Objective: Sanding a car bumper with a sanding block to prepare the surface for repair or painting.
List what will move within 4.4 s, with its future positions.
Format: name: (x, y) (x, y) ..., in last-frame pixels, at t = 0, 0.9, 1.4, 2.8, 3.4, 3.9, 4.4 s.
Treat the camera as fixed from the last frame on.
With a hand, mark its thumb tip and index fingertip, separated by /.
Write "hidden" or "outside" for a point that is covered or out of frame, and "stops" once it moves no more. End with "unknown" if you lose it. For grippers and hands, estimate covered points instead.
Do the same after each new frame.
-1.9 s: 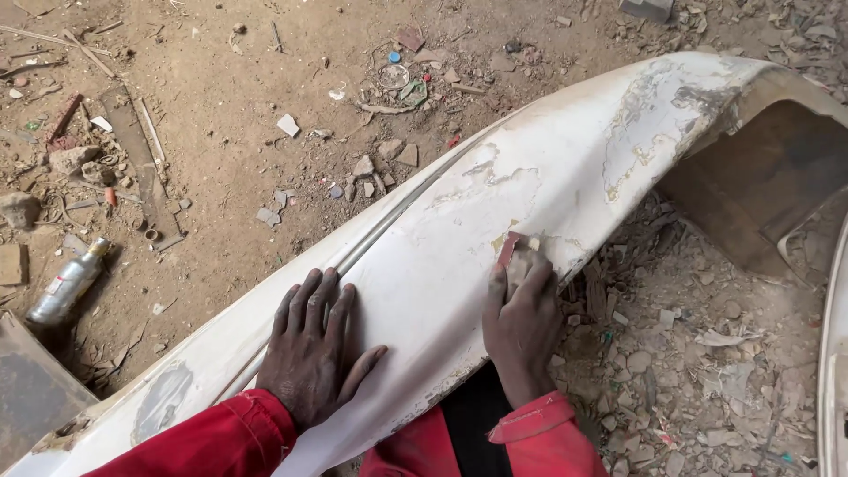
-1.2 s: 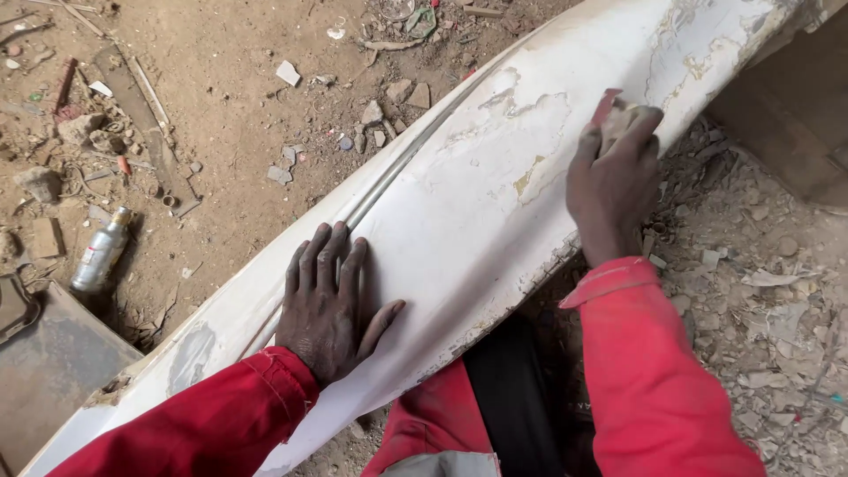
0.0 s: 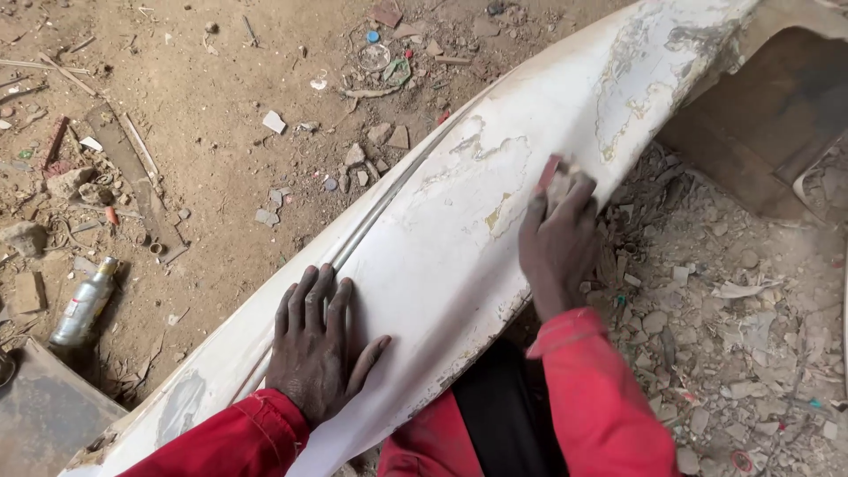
sanding block with red sandpaper: (558, 184) (562, 167) (558, 176) (590, 179) (586, 385) (557, 416) (549, 406)
right hand: (541, 192)/(571, 181) (548, 175)/(575, 166) (543, 183)/(573, 170) (582, 170)/(593, 171) (580, 401)/(579, 380) (556, 455)/(560, 394) unknown

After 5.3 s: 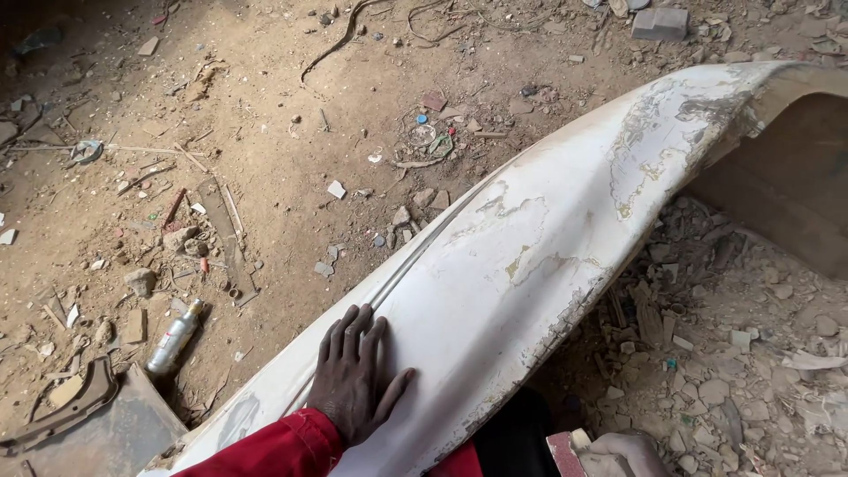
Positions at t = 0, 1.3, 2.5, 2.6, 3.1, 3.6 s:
right hand: (592, 472)/(593, 439) outside/(592, 432) (582, 463)/(581, 440) (586, 475)/(590, 430) (587, 458)/(584, 433) (577, 452)/(578, 436)

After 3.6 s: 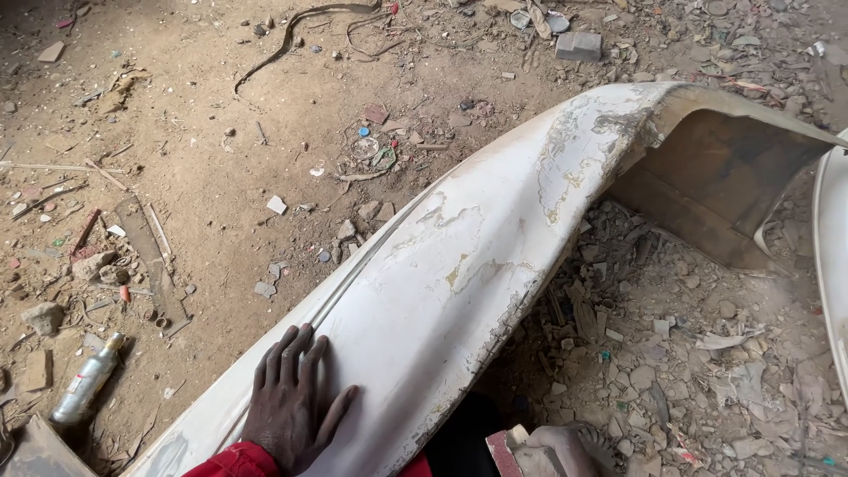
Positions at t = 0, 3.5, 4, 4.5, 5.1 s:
sanding block with red sandpaper: (518, 454) hidden hidden (381, 456) (464, 339)

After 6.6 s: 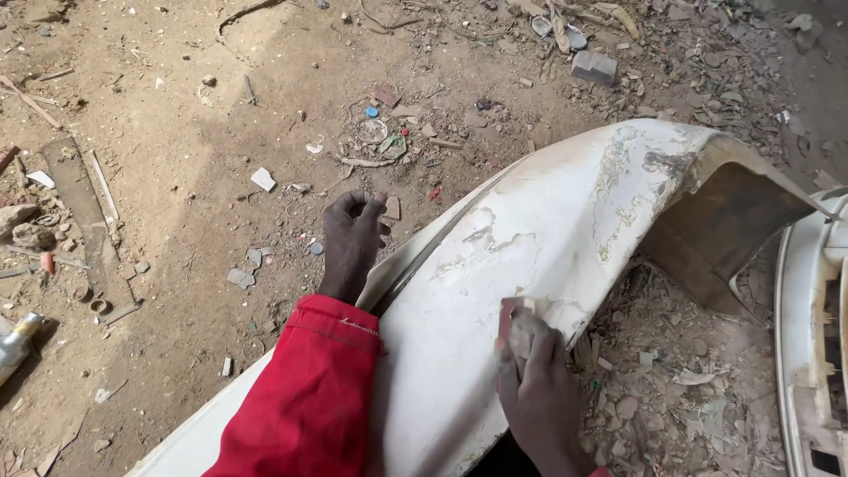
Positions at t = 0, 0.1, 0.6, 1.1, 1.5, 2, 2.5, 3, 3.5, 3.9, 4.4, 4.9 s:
sanding block with red sandpaper: (517, 327) (528, 309) (561, 269) (572, 264) (582, 261) (564, 271) (545, 304) (528, 328) (518, 331) (534, 322) (512, 332) (523, 334)
left hand: (385, 193)/(382, 203) (382, 203)/(381, 208) (419, 229)/(392, 252) (402, 249)/(409, 218) (422, 211)/(397, 241) (416, 213)/(390, 242) (421, 221)/(396, 247) (420, 211)/(396, 232) (418, 215)/(394, 237) (415, 213)/(391, 247) (416, 214)/(389, 236) (414, 203)/(393, 235)
right hand: (509, 328)/(533, 309) (517, 318)/(543, 297) (545, 275)/(569, 265) (550, 274)/(574, 263) (558, 266)/(587, 255) (546, 284)/(570, 273) (533, 302)/(557, 293) (520, 317)/(548, 309) (510, 332)/(536, 321) (523, 318)/(549, 306) (504, 331)/(531, 318) (510, 332)/(536, 322)

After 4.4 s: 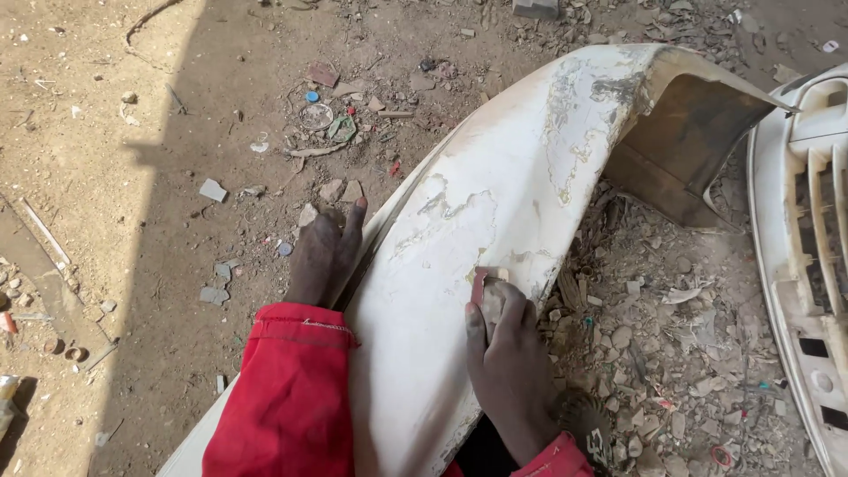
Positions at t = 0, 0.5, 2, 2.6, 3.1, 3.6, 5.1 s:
sanding block with red sandpaper: (488, 299) (499, 299) (496, 295) (526, 223) (542, 219) (541, 227) (535, 219)
right hand: (478, 301)/(504, 281) (484, 300)/(511, 284) (487, 288)/(511, 270) (511, 238)/(535, 227) (522, 231)/(547, 218) (525, 233)/(551, 220) (530, 228)/(549, 211)

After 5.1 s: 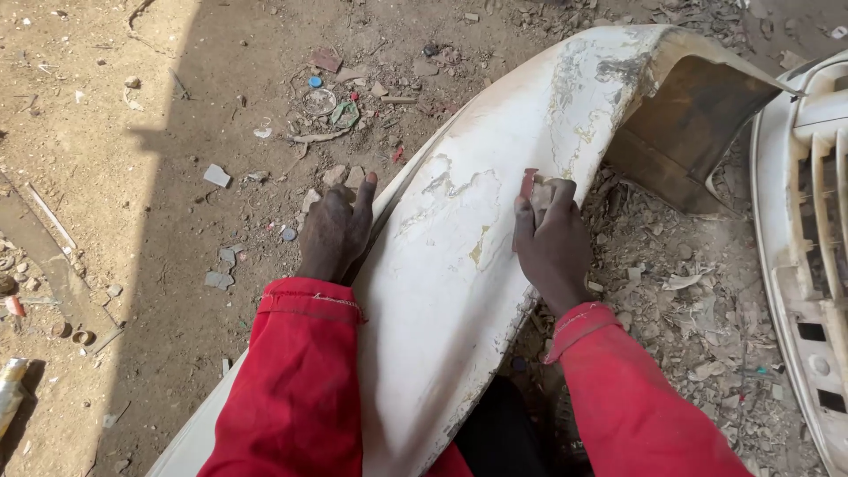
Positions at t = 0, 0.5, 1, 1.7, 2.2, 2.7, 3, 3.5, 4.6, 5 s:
sanding block with red sandpaper: (535, 200) (722, 325) (751, 344) (730, 356) (736, 361) (739, 356) (641, 341) (534, 312) (537, 255) (505, 266)
left hand: (374, 178)/(360, 208) (375, 184)/(362, 217) (377, 188)/(360, 229) (374, 193)/(360, 229) (363, 205)/(355, 220) (366, 210)/(353, 224) (377, 202)/(358, 224) (377, 203)/(358, 224) (381, 203)/(360, 217) (381, 200)/(363, 213)
right hand: (530, 209)/(550, 193) (721, 295)/(703, 286) (740, 322)/(709, 284) (767, 415)/(739, 326) (762, 362)/(734, 326) (760, 394)/(741, 323) (630, 339)/(634, 323) (515, 322)/(541, 302) (527, 267)/(557, 252) (499, 268)/(522, 249)

